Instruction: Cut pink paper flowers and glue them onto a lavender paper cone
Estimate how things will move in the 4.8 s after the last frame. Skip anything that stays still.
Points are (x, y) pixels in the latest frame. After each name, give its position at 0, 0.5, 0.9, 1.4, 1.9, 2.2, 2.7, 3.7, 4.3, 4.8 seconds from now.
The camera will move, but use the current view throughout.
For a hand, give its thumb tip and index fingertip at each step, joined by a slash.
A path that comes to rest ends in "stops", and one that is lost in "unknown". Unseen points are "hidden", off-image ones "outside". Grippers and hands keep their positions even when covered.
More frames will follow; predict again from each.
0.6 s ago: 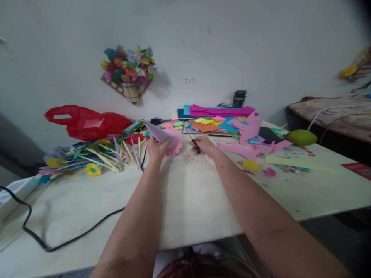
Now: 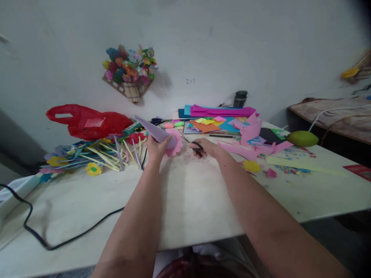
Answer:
lavender paper cone with pink flower: (162, 135) (161, 135) (162, 135) (162, 135) (163, 136) (162, 136) (161, 135) (165, 138) (172, 140) (170, 138)
left hand: (171, 136)/(160, 132) (172, 136)/(160, 132) (173, 136)/(161, 133) (173, 136)/(161, 133) (172, 136)/(162, 133) (172, 137)/(162, 133) (172, 137)/(164, 132) (173, 141)/(163, 134) (177, 144)/(170, 136) (178, 143)/(167, 139)

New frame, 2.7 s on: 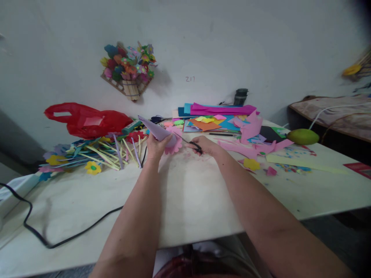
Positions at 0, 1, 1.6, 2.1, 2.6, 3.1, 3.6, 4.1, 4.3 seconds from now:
lavender paper cone with pink flower: (161, 134) (164, 136) (171, 138) (170, 137) (169, 134) stops
black-handled scissors: (191, 143) (195, 142) (196, 143) (195, 142) (197, 139) (198, 138) (195, 142) (195, 147) (195, 147)
left hand: (172, 135)/(163, 130) (173, 139)/(163, 132) (177, 143)/(170, 135) (178, 141)/(167, 138) (175, 138)/(166, 133) (174, 138)/(165, 133) (151, 127)/(157, 130) (157, 126)/(169, 134) (161, 128)/(173, 135)
right hand: (185, 145)/(192, 148) (189, 143)/(195, 146) (189, 143)/(193, 146) (188, 143)/(194, 146) (189, 139)/(195, 142) (191, 138)/(195, 141) (195, 145)/(198, 143) unknown

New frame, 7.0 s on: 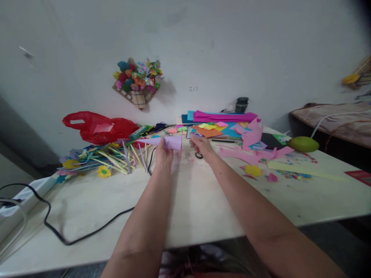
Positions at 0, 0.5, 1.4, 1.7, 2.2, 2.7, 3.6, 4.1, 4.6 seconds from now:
lavender paper cone with pink flower: (169, 143) (174, 144) (177, 143) (181, 138) (187, 141) (180, 137) hidden hidden (174, 135)
left hand: (163, 139)/(160, 137) (169, 138)/(166, 137) (173, 136)/(168, 133) (173, 138)/(177, 141) (179, 150)/(178, 136) (183, 148)/(175, 137) unknown
right hand: (189, 135)/(191, 144) (183, 137)/(183, 143) (189, 136)/(192, 144) (190, 135)/(195, 141) (191, 144)/(193, 144) (192, 138)/(191, 132) (194, 144)/(193, 143) (192, 136)/(192, 128) (175, 145)/(177, 137)

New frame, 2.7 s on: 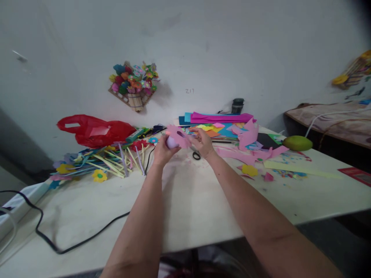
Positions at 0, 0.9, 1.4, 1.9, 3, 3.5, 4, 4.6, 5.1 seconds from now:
lavender paper cone with pink flower: (177, 138) hidden hidden (170, 136) (163, 135) (155, 134) (147, 132) (151, 126) (160, 128)
black-handled scissors: (196, 154) (196, 154) (196, 154) (196, 154) (196, 154) (195, 152) (185, 150) (165, 156) hidden
right hand: (188, 139)/(188, 134) (191, 145)/(190, 144) (188, 137)/(189, 129) (171, 147)/(173, 139) (190, 134)/(189, 129) (198, 155)/(194, 149) (185, 153)/(184, 149) (166, 158)/(169, 154) (204, 151)/(207, 146)

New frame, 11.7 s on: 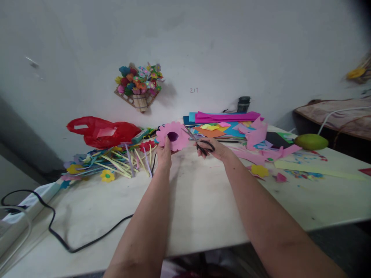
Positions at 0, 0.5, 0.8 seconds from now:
black-handled scissors: (198, 143) (192, 147) (189, 148)
left hand: (169, 136)/(169, 136) (162, 135)/(165, 136) (161, 136)/(166, 137)
right hand: (196, 144)/(197, 148) (190, 148)/(191, 154) (184, 148)/(188, 153)

